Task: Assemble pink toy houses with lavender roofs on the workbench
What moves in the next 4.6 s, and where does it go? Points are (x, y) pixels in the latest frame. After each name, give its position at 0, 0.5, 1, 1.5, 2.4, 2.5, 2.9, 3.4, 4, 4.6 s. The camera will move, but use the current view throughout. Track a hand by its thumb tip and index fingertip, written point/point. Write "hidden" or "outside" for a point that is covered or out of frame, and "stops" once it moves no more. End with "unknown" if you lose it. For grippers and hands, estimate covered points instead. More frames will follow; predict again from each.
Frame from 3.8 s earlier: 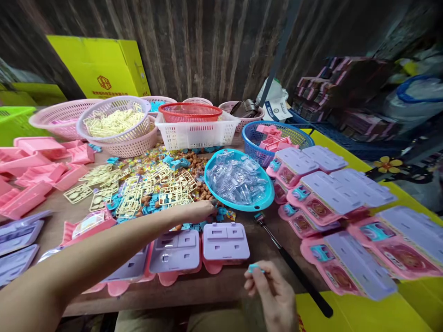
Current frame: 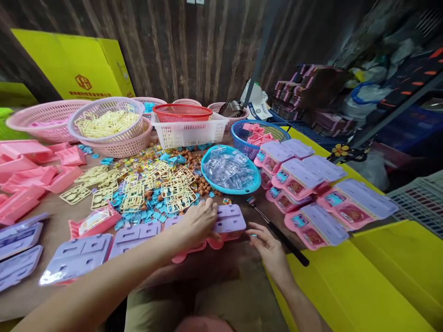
pink toy house with lavender roof: (227, 223) (236, 221) (236, 221) (236, 220) (234, 219) (233, 219) (233, 218) (239, 231) (224, 242) (224, 242)
pink toy house with lavender roof: (186, 236) (186, 236) (186, 236) (186, 236) (186, 236) (186, 236) (186, 236) (186, 236) (186, 236) (193, 226)
small blue plastic clip: (254, 223) (247, 238) (236, 237) (236, 233) (234, 231) (233, 231) (232, 229) (234, 237) (237, 248) (237, 248)
small blue plastic clip: hidden hidden hidden hidden hidden hidden hidden hidden (199, 283) (203, 263)
left hand: (220, 240)/(215, 211) (237, 225)/(224, 209) (239, 223)/(223, 211) (240, 224)/(222, 213) (239, 222)/(223, 211) (239, 222)/(222, 213) (239, 221)/(223, 214) (244, 227)/(246, 219) (203, 275)/(210, 270) (188, 236)/(175, 222)
right hand: (252, 235)/(247, 235) (244, 238)/(243, 241) (238, 233)/(234, 240) (235, 231)/(233, 239) (233, 230)/(232, 235) (233, 229)/(230, 234) (231, 229)/(228, 228) (243, 254)/(246, 247) (209, 282)/(203, 281) (198, 265)/(202, 269)

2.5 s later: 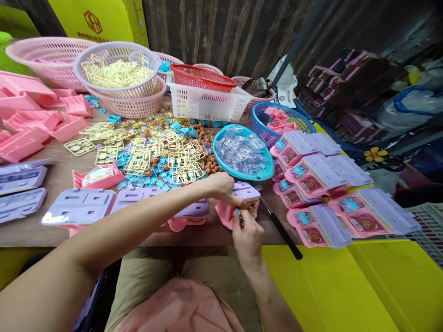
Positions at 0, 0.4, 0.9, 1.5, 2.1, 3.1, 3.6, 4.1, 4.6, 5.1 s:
pink toy house with lavender roof: (239, 202) (239, 201) (248, 213) (244, 214) stops
pink toy house with lavender roof: (189, 214) (189, 214) (189, 214) (189, 214) (197, 200) (202, 198) stops
small blue plastic clip: (237, 213) (235, 211) (235, 219) (234, 231) stops
small blue plastic clip: hidden hidden hidden (195, 253) (202, 236) (203, 215) (201, 213) hidden hidden hidden
left hand: (245, 206)/(227, 194) (245, 205)/(227, 195) (252, 211)/(254, 205) (200, 247)/(208, 244) (189, 209)/(178, 193) (199, 203)/(183, 191) (201, 204)/(184, 192) (203, 208)/(185, 196) (203, 217)/(189, 184) (199, 211)/(190, 188)
right hand: (237, 212)/(232, 216) (235, 211)/(230, 210) (242, 236)/(245, 231) (206, 255)/(200, 252) (197, 237)/(199, 241) (196, 210)/(195, 214) (197, 212)/(194, 215) (201, 220)/(197, 209) (215, 209)/(214, 201) (207, 177)/(203, 181)

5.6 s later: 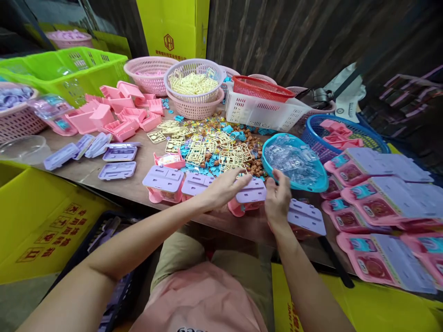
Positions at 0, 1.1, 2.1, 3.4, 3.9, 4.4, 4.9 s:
pink toy house with lavender roof: (198, 187) (203, 185) (206, 183) (211, 182) (204, 186) stops
small blue plastic clip: hidden (206, 203) (205, 193) hidden hidden hidden hidden
left hand: (255, 175)/(250, 174) (201, 190)/(209, 171) (208, 185)/(209, 168) (222, 193)/(228, 179) (242, 198)/(250, 181) (175, 176)/(183, 153) (162, 189)/(164, 167)
right hand: (270, 177)/(268, 172) (202, 205)/(201, 209) (205, 194)/(202, 198) (274, 185)/(266, 175) (264, 190)/(257, 186) (259, 187)/(263, 186) (215, 188)/(214, 190)

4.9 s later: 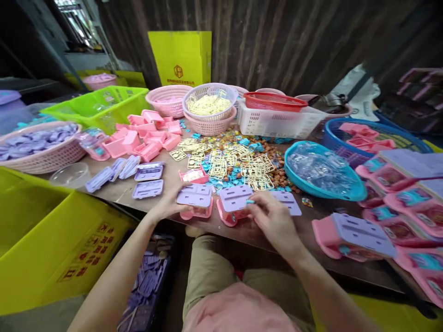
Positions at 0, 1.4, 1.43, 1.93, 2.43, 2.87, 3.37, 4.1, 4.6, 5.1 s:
pink toy house with lavender roof: (354, 239) (354, 239) (354, 239) (354, 239) (354, 239) (354, 239) (333, 232) (309, 221) (307, 208) (310, 214)
pink toy house with lavender roof: (284, 205) (284, 205) (284, 205) (284, 205) (269, 208) (266, 212) (270, 209) stops
small blue plastic clip: (344, 250) (344, 250) (344, 250) (344, 250) (344, 250) (344, 250) (335, 242) hidden hidden hidden
small blue plastic clip: (250, 201) (195, 205) (196, 205) hidden hidden hidden hidden hidden hidden hidden
blue plastic toy door: hidden hidden hidden hidden hidden hidden hidden hidden (257, 142) (258, 131)
left hand: (193, 207)/(192, 184) (192, 192)/(188, 185) (193, 192)/(188, 185) (195, 190)/(187, 184) (190, 209)/(189, 188) (224, 214)/(222, 187) (228, 215)/(233, 190) (269, 229)/(267, 194) (259, 152)/(256, 142) (259, 132)/(259, 131)
right hand: (250, 203)/(248, 206) (195, 207)/(196, 216) (196, 207)/(196, 215) (197, 204)/(194, 210) (259, 189)/(257, 183) (271, 197)/(270, 191) (329, 210)/(321, 210) (304, 191)/(296, 186) (258, 146)/(255, 142) (271, 140)/(269, 136)

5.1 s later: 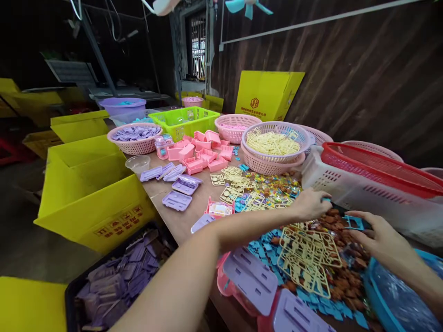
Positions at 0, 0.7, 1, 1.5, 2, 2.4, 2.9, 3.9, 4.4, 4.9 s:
blue plastic toy door: (354, 222) outside outside outside outside outside outside outside outside outside
left hand: (327, 202)/(328, 199) outside outside outside outside outside outside outside outside outside

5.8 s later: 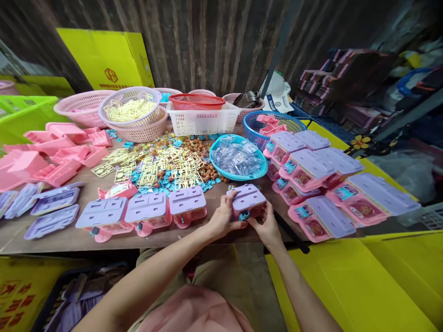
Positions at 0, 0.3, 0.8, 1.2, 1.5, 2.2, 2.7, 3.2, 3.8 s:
pink toy house with lavender roof: (188, 206) (188, 206) (188, 206) (193, 204) (199, 201) (199, 203) (199, 204) (196, 200) (196, 199)
blue plastic toy door: hidden (232, 234) (212, 243) (208, 228) (211, 228) (218, 229) (196, 211) (193, 206) (190, 201)
left hand: (245, 225)/(238, 191) (237, 216)/(226, 193) (204, 224)/(212, 211) (178, 215)/(188, 192) (187, 215)/(195, 189) (193, 208)/(189, 193) (186, 206)/(186, 194) (188, 207)/(185, 194) (192, 208)/(185, 195)
right hand: (247, 215)/(259, 197) (256, 224)/(263, 211) (207, 244)/(202, 231) (210, 234)/(204, 224) (224, 227)/(209, 216) (215, 225)/(215, 222) (195, 213)/(196, 203) (194, 213)/(194, 194) (194, 211)/(193, 192)

